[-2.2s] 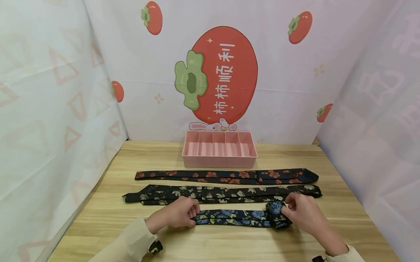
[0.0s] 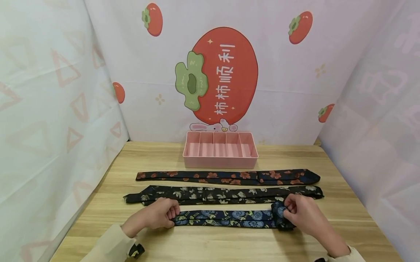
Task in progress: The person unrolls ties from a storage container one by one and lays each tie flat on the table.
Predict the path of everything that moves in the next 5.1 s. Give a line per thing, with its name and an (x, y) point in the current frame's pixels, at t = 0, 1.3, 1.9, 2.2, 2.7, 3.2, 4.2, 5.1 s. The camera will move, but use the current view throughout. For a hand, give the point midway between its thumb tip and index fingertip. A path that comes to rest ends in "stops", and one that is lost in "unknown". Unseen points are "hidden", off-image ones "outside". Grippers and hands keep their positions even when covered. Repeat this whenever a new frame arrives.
left hand: (175, 223) (164, 223) (162, 224) (159, 224) (156, 224) (154, 224) (149, 224) (141, 224)
right hand: (286, 212) (281, 216) (292, 213) (281, 218) (279, 219) (290, 214) (300, 208) (298, 211)

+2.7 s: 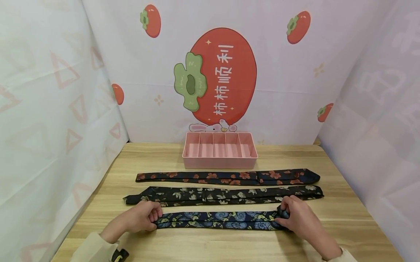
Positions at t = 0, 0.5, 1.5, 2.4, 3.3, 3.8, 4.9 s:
left hand: (156, 225) (154, 226) (149, 226) (141, 225) (136, 225) (131, 224) (126, 224)
right hand: (279, 219) (290, 214) (300, 208) (297, 210) (300, 209) (306, 211) (312, 208)

